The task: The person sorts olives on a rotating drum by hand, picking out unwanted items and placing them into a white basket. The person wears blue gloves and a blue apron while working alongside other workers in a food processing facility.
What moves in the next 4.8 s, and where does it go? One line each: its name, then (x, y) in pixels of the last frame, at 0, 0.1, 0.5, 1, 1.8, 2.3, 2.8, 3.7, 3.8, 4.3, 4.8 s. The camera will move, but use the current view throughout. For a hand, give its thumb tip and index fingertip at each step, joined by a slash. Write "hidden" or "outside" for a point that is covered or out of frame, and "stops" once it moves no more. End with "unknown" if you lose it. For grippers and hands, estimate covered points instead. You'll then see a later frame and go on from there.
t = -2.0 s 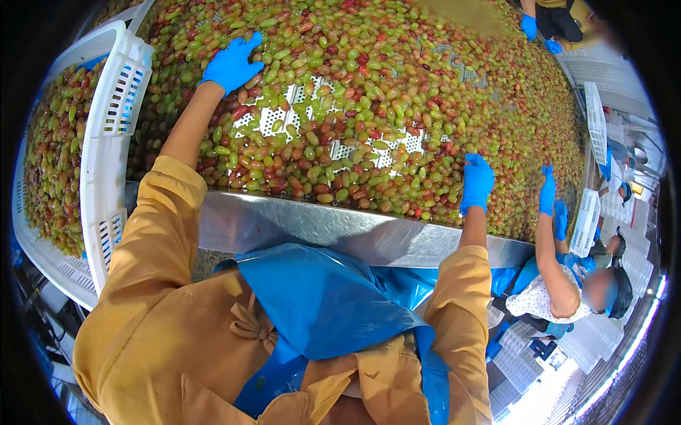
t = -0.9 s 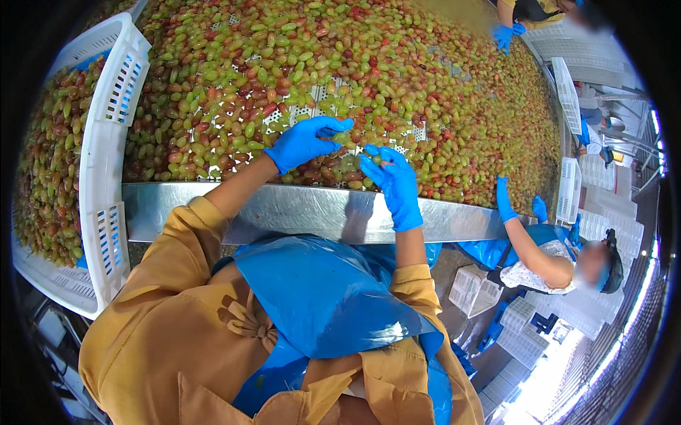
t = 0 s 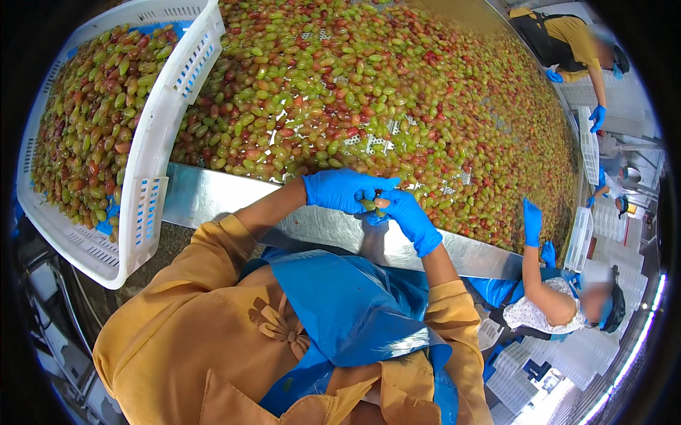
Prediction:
green olives: (369, 204) (365, 199) (412, 161) hidden hidden hidden hidden hidden hidden hidden hidden
left hand: (372, 210)/(402, 182) (364, 203)/(394, 172) (295, 96)/(302, 83) (296, 88)/(298, 80) (307, 126)/(321, 123) (287, 127)/(298, 133) (300, 137)/(302, 155) unknown
right hand: (376, 200)/(373, 203) (373, 193)/(370, 198) (418, 150)/(413, 148) (464, 56)/(455, 42) (406, 180)/(410, 169) (418, 172)/(424, 170) (349, 157)/(354, 148) (286, 149)/(295, 137) (287, 140)/(293, 126) (258, 60)/(259, 62) (223, 116)/(231, 114)

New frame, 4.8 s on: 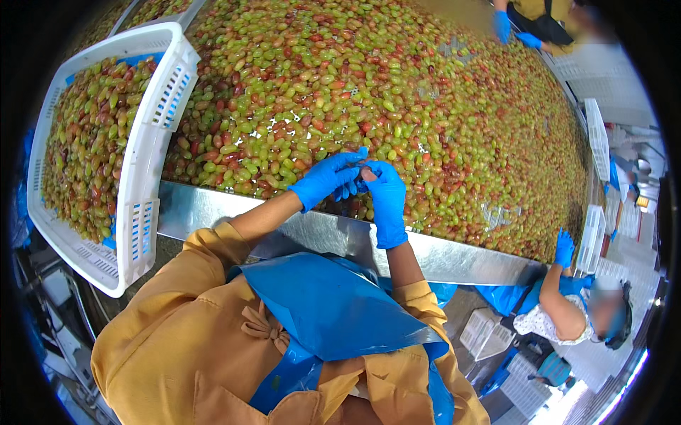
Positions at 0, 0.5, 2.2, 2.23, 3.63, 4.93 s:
left hand: (359, 170)/(363, 156) (351, 200)/(368, 167) (293, 154)/(301, 167) (292, 153)/(300, 167) (119, 106)/(141, 76) (170, 99)/(189, 93)
right hand: (363, 168)/(364, 164) (368, 192)/(354, 189) (290, 176)/(303, 182) (291, 176)/(304, 183) (242, 151)/(233, 146) (218, 138)/(211, 136)

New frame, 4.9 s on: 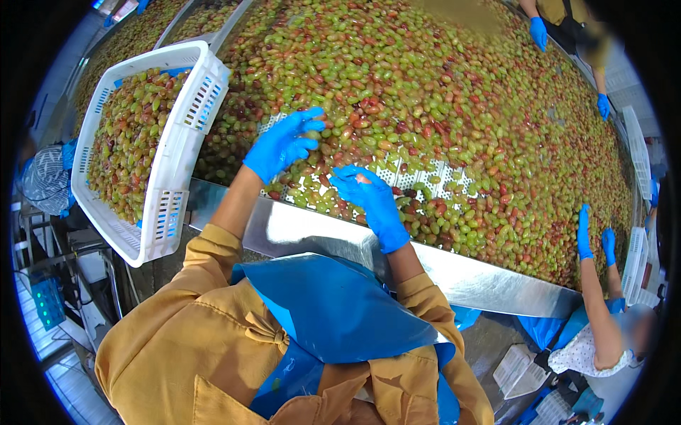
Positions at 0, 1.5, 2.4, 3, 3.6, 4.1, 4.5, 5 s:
left hand: (301, 114)/(317, 112) (314, 99)/(344, 89) (280, 56)/(279, 52) (228, 24)/(230, 24) (185, 91)/(189, 74) (228, 122)/(229, 109) (224, 121)/(226, 113) (224, 63)/(225, 58)
right hand: (360, 174)/(345, 169) (397, 120)/(398, 122) (384, 114)/(380, 128) (364, 111)/(361, 123) (346, 103)/(344, 116) (330, 100)/(328, 112) (281, 112)/(275, 121) (271, 113)/(268, 124)

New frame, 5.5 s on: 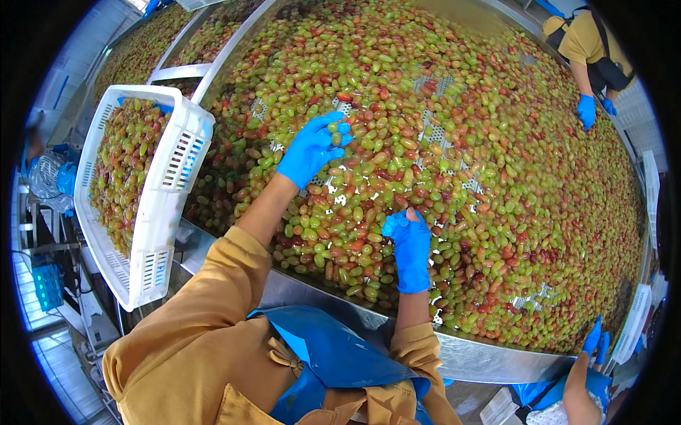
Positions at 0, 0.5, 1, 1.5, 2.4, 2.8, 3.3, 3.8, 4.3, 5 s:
left hand: (331, 129)/(340, 116) (302, 121)/(304, 110) (214, 76)/(234, 63) (268, 125)/(269, 115) (289, 120)/(297, 117) (291, 131)/(293, 129) (255, 231)/(263, 224) (233, 221)/(247, 213) (235, 232)/(244, 224) (243, 210)/(252, 205)
right hand: (411, 209)/(398, 216) (408, 202)/(397, 214) (369, 179)/(365, 184) (437, 189)/(436, 182) (371, 308)/(376, 291) (329, 296)/(338, 282) (259, 230)/(267, 221) (251, 234)/(251, 221) (381, 81)/(383, 79) (237, 211)/(241, 201)

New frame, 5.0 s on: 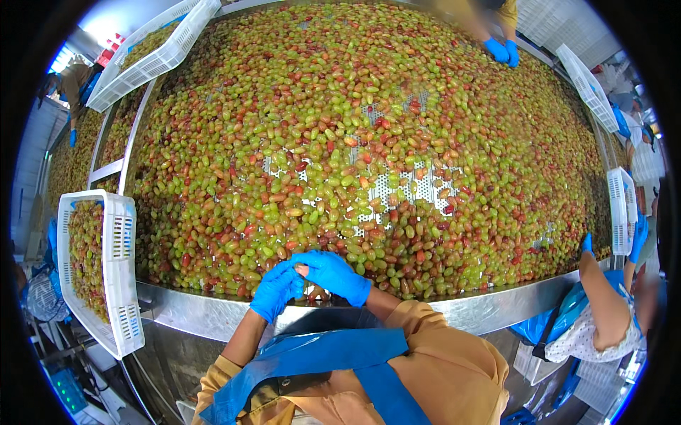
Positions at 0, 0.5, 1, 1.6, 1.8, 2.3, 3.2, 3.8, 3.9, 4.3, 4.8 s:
left hand: (294, 270)/(299, 262) (276, 271)/(278, 275) (125, 256)/(129, 243) (165, 309)/(171, 296) (168, 313)/(174, 299) (166, 295)/(168, 282) (160, 280)/(164, 273) (148, 252)/(146, 234) (152, 253)/(150, 235) (150, 254)/(151, 243) (133, 260)/(142, 250)
right hand: (297, 273)/(291, 263) (276, 271)/(273, 264) (264, 268)/(254, 256) (284, 160)/(275, 154) (288, 165)/(286, 161) (314, 215)/(303, 191) (128, 201)/(135, 171) (217, 232)/(211, 224) (232, 221)/(233, 217) (189, 208)/(189, 202) (142, 229)/(143, 228)

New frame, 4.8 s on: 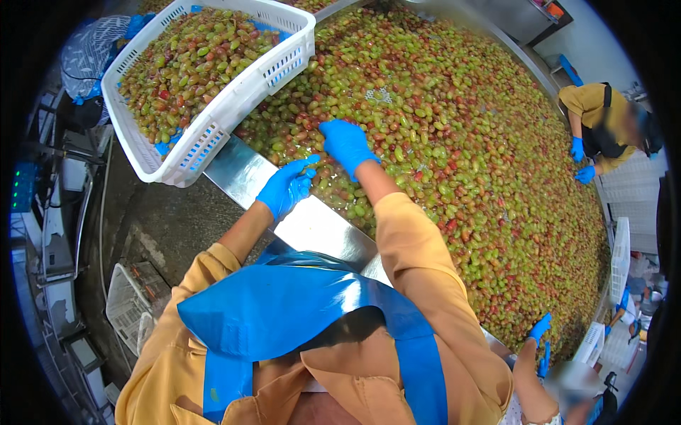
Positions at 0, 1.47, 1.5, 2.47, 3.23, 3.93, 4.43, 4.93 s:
brownish-green olive: hidden hidden hidden hidden hidden hidden (261, 131) outside
left hand: (299, 162)/(315, 158) (281, 153)/(289, 147) (284, 153)/(292, 148) (265, 132)/(264, 119) (240, 123)/(262, 112) (257, 107)/(267, 102) (259, 111)/(278, 118) (155, 30)/(177, 16)
right hand: (328, 135)/(327, 133) (306, 140)/(307, 131) (305, 142)/(305, 133) (205, 20)/(209, 2) (438, 186)/(437, 178) (385, 128)/(384, 119) (315, 112)/(315, 98) (256, 123)/(246, 111)

